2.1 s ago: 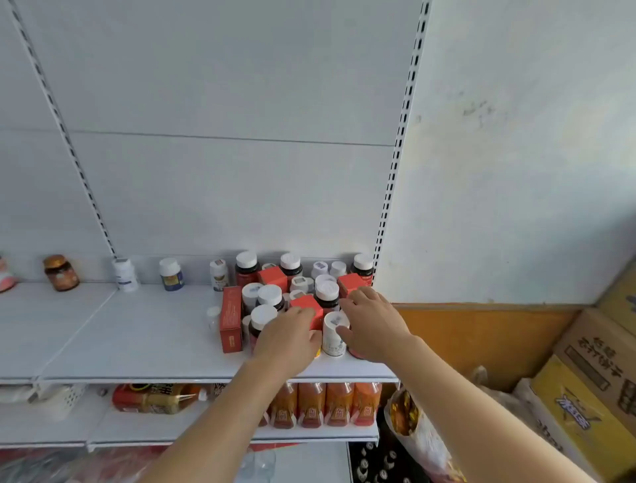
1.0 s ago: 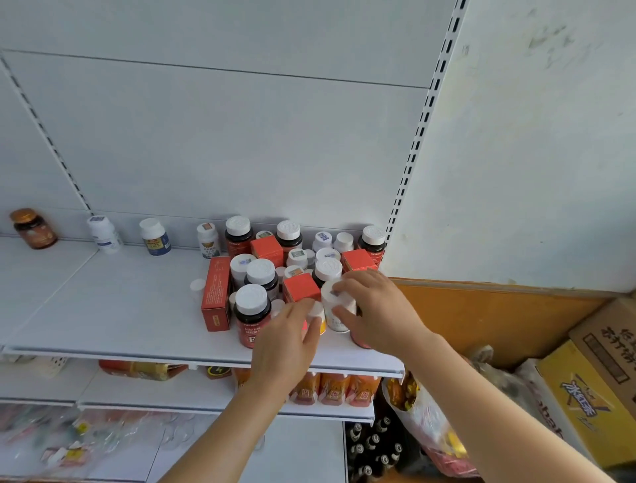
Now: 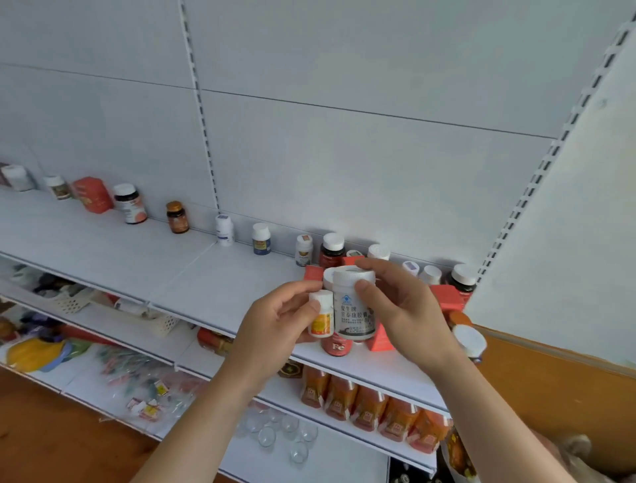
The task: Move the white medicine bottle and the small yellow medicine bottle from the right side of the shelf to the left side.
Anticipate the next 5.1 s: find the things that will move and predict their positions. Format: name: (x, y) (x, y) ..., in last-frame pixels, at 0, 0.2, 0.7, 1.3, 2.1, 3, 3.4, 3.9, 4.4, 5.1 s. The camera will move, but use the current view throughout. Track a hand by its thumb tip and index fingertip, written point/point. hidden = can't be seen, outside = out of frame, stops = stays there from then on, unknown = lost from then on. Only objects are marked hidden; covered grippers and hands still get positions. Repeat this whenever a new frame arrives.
white medicine bottle: (353, 303) (270, 286) (94, 245) (20, 184) outside (15, 176) (21, 178) stops
small yellow-label medicine bottle: (321, 314) (230, 297) (44, 248) outside outside outside outside outside outside outside
left hand: (315, 301)/(324, 285) (238, 289)/(246, 272) (71, 250)/(76, 233) outside outside outside outside outside outside outside
right hand: (363, 282)/(355, 266) (279, 265)/(276, 248) (100, 229)/(101, 215) (22, 176)/(19, 165) outside (18, 179)/(21, 172) (25, 181)/(28, 174) (11, 172)/(16, 164) outside outside

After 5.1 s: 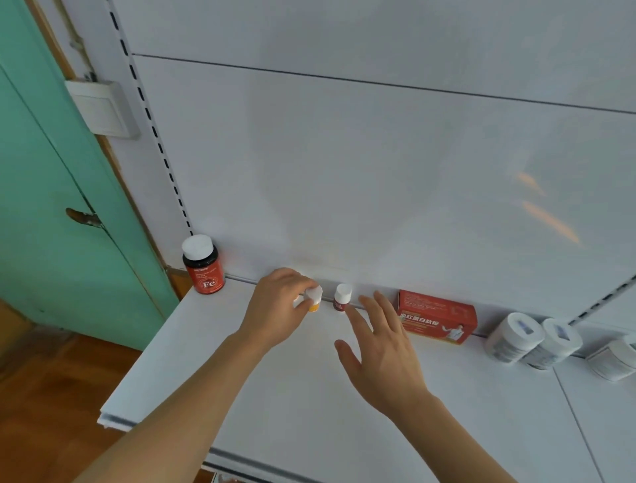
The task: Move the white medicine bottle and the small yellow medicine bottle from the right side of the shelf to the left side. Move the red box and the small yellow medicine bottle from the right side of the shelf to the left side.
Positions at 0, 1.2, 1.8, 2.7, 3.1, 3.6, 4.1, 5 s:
left hand: (307, 302)/(312, 290) (323, 300)/(329, 281) outside unknown
right hand: (342, 339)/(353, 305) (346, 336)/(375, 310) outside unknown

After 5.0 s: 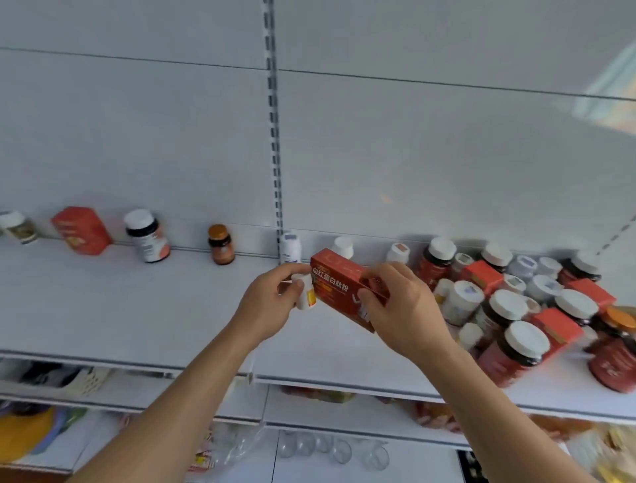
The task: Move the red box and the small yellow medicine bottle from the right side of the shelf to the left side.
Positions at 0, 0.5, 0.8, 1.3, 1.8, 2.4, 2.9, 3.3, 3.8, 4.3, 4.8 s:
long red medicine box: (345, 289) (169, 292) (88, 281) outside outside outside outside outside outside outside outside
small yellow-label medicine bottle: (305, 291) (108, 307) (10, 299) outside outside outside outside outside outside outside outside
left hand: (298, 279)/(311, 268) (119, 298)/(120, 284) (22, 295)/(26, 275) outside outside outside outside outside outside outside outside
right hand: (363, 289)/(365, 274) (178, 291)/(175, 276) (96, 280)/(93, 267) outside outside outside outside outside outside outside outside

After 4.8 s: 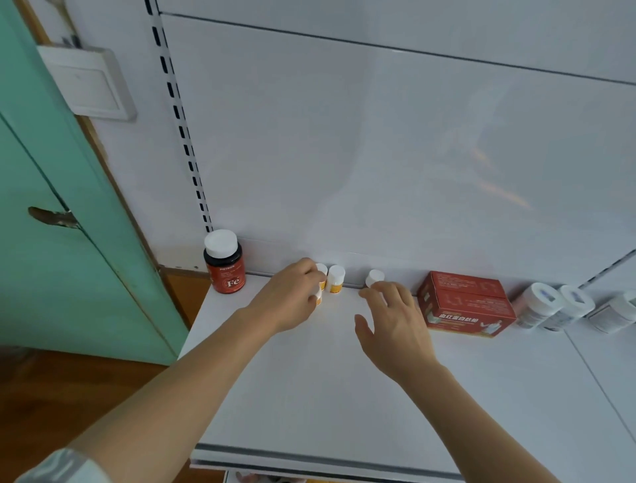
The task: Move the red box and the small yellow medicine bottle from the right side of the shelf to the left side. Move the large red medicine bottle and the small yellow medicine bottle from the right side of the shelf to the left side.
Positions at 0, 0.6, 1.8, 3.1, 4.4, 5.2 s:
left hand: (310, 290)/(321, 280) (310, 289)/(316, 286) outside outside outside outside
right hand: (363, 318)/(367, 297) (364, 312)/(370, 294) outside outside outside outside

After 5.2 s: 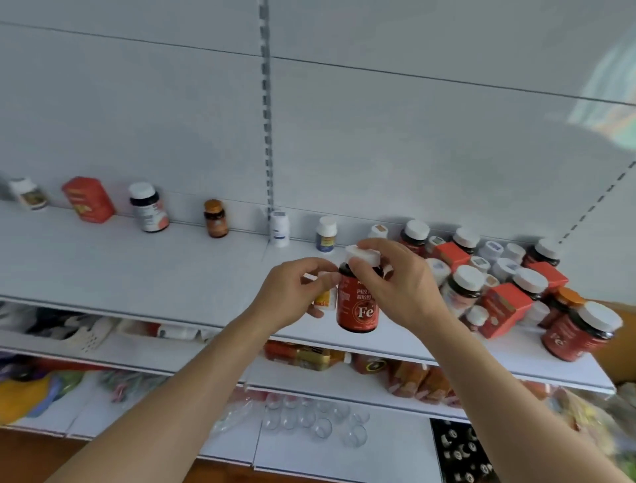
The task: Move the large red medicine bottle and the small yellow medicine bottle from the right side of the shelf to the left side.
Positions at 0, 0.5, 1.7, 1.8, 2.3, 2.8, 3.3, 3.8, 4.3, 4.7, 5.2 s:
large red Fe medicine bottle: (359, 292) (157, 283) outside outside outside outside outside outside outside outside outside
small yellow-label medicine bottle: (322, 292) (116, 289) outside outside outside outside outside outside stops
left hand: (336, 273)/(337, 269) (131, 276)/(139, 263) outside outside outside outside outside outside outside outside outside
right hand: (356, 257)/(359, 243) (138, 249)/(157, 234) outside outside outside outside outside outside outside outside outside

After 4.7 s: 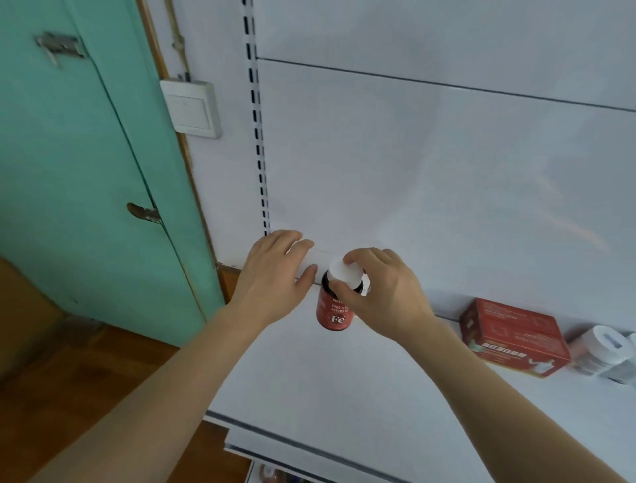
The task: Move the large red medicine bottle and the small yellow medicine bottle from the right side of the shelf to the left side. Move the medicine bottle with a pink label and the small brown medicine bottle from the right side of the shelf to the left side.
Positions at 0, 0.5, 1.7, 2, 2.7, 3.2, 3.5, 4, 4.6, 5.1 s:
large red Fe medicine bottle: (339, 296) (310, 277) (305, 273) (305, 273) hidden hidden hidden hidden hidden hidden
left hand: (309, 268)/(305, 245) (264, 272)/(267, 240) (429, 323)/(428, 293) outside outside unknown
right hand: (338, 280)/(348, 263) (302, 265)/(314, 250) (465, 351)/(497, 330) outside unknown

